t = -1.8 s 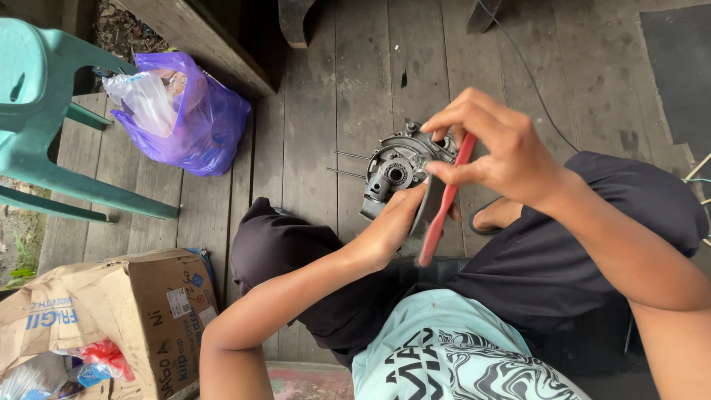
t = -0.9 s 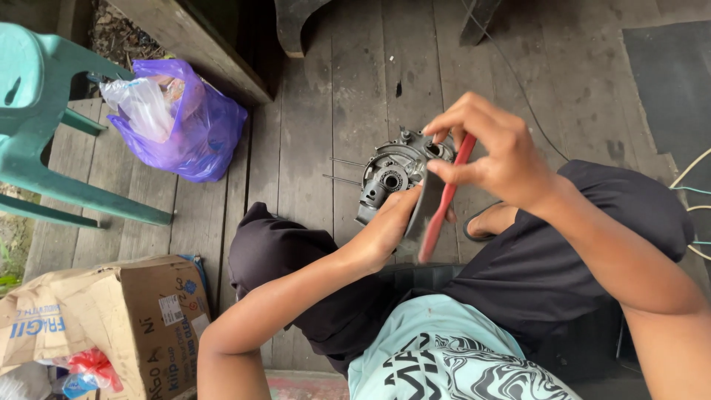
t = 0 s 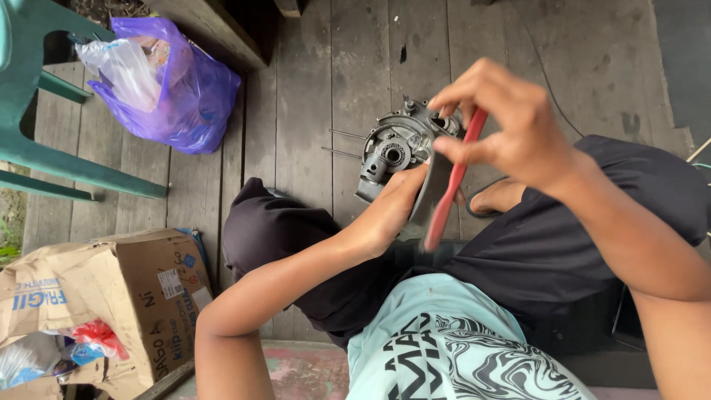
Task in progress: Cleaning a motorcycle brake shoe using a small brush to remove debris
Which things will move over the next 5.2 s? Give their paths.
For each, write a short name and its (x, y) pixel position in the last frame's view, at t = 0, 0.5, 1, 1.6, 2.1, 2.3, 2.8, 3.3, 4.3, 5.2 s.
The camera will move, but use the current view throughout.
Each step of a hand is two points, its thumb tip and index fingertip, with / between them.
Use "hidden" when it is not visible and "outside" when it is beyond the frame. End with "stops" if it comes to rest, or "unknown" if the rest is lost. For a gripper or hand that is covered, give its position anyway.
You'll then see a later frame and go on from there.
curved grey brake shoe: (431, 191) (430, 188) (428, 186) (429, 189) (431, 193) (431, 186) (431, 160) (429, 96) (402, 129) (427, 117)
small red-handled brush: (454, 180) (466, 142) (461, 152) (452, 168) (475, 128) (454, 181) (471, 138) (506, 106) (484, 122) (473, 130)
left hand: (431, 162)/(457, 201) (429, 157)/(460, 197) (429, 159)/(459, 196) (431, 163)/(458, 199) (432, 162)/(461, 188) (432, 162)/(463, 192) (430, 140)/(465, 169) (425, 86)/(462, 111) (385, 130)/(411, 111) (419, 121)/(422, 109)
right hand: (441, 139)/(441, 102) (449, 110)/(459, 72) (442, 118)/(448, 84) (439, 127)/(442, 95) (457, 101)/(474, 56) (440, 138)/(448, 106) (457, 101)/(471, 57) (497, 59)/(541, 34) (510, 127)/(525, 113) (511, 120)/(506, 121)

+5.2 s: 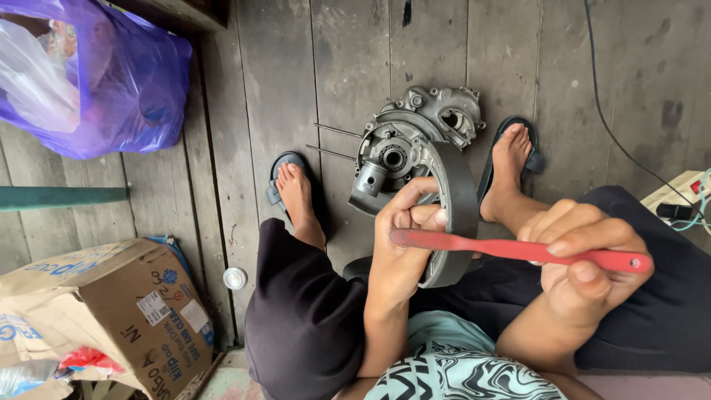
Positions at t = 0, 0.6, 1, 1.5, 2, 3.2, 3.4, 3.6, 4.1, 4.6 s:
curved grey brake shoe: (458, 211) (469, 216) (473, 230) (450, 247) (450, 246) (455, 239) (461, 250) (469, 268) (487, 304) (504, 317)
small red-handled brush: (520, 250) (551, 284) (563, 288) (537, 313) (567, 252) (531, 300) (556, 274) (551, 327) (616, 310) (628, 362)
left hand: (447, 219)/(450, 192) (459, 224)/(454, 202) (464, 242)/(459, 213) (397, 242)/(426, 224) (434, 258)/(433, 223) (436, 242)/(442, 217) (444, 258)/(446, 223) (451, 278)/(456, 240) (469, 308)/(471, 275) (470, 315)/(483, 289)
right hand: (577, 265)/(565, 248) (610, 288)/(600, 276) (616, 298)/(605, 285) (599, 306)/(581, 302) (631, 259)/(613, 256) (599, 276)/(576, 279) (629, 271)/(604, 271) (627, 309)/(602, 310) (701, 321)/(675, 317) outside/(681, 370)

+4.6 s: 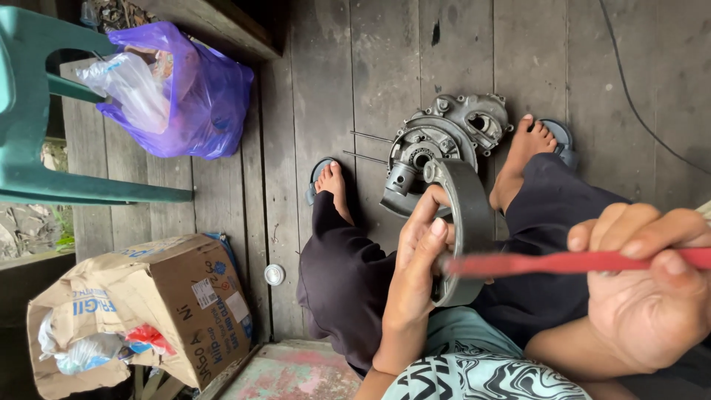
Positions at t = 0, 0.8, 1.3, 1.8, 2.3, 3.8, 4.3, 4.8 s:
curved grey brake shoe: (471, 228) (451, 231) (458, 237) (458, 232) (451, 234) (442, 231) (439, 229) (437, 228)
small red-handled brush: (583, 262) (550, 284) (563, 241) (541, 284) (568, 244) (546, 259) (543, 250) (542, 253)
left hand: (440, 222)/(457, 210) (419, 224)/(438, 214) (421, 227)/(441, 218) (422, 226)/(447, 215) (414, 227)/(443, 216) (428, 220)/(440, 208) (422, 216)/(443, 203) (422, 217)/(444, 184)
right hand: (660, 267)/(628, 262) (619, 269)/(592, 267) (635, 247)/(607, 240) (611, 266)/(583, 265) (636, 241)/(609, 237) (606, 252)/(584, 249) (606, 242)/(584, 240) (603, 247)/(581, 246)

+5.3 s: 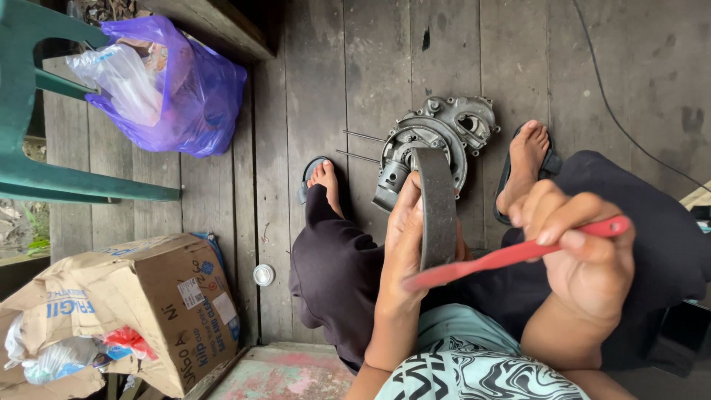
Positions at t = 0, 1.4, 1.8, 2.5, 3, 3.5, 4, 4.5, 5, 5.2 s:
small red-handled brush: (517, 253) (524, 245) (519, 239) (513, 255) (525, 224) (525, 224) (529, 213) (523, 222) stops
right hand: (577, 238)/(557, 239) (582, 225)/(562, 229) (579, 223)/(559, 224) (572, 228)/(552, 233) (585, 211)/(568, 213) (584, 210)/(565, 214) (589, 206)/(570, 205) (584, 211)/(565, 213) stops

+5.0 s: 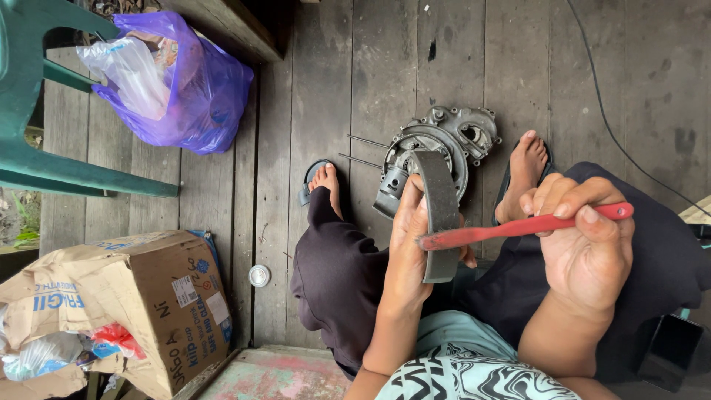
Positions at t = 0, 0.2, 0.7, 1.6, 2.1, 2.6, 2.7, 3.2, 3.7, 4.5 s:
small red-handled brush: (524, 227) (525, 227) (524, 222) (520, 219) (534, 209) (525, 221) (523, 222) (523, 221) (521, 224) (518, 238)
right hand: (584, 216)/(566, 217) (584, 216)/(566, 217) (583, 211)/(565, 213) (579, 208)/(563, 209) (591, 204)/(573, 204) (583, 209)/(565, 210) (582, 210)/(565, 211) (581, 209)/(563, 209) (579, 211)/(560, 213) (549, 237)/(560, 223)

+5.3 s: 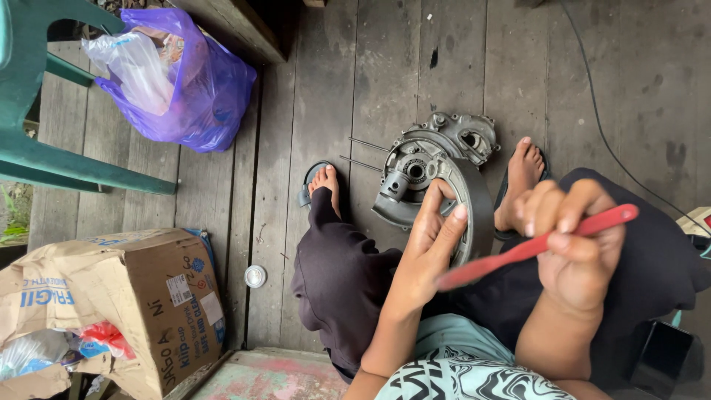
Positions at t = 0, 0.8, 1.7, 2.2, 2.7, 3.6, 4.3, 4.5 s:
curved grey brake shoe: (475, 217) (473, 209) (465, 206) (463, 206) (454, 206) stops
small red-handled brush: (538, 246) (512, 246) (560, 209) (548, 211) (494, 239) (513, 228) (524, 210) (536, 201)
left hand: (464, 210)/(462, 207) (461, 195)/(463, 198) (451, 192)/(456, 192) (449, 192)/(454, 194) (438, 188)/(444, 191) (430, 188)/(435, 190) (440, 190)/(445, 188) (440, 192)/(445, 187)
right hand: (556, 237)/(569, 227) (538, 232)/(549, 224) (578, 207)/(590, 197) (568, 207)/(576, 199) (514, 220)/(528, 216) (528, 209)/(540, 207) (549, 199)/(558, 193) (559, 192)/(569, 188)

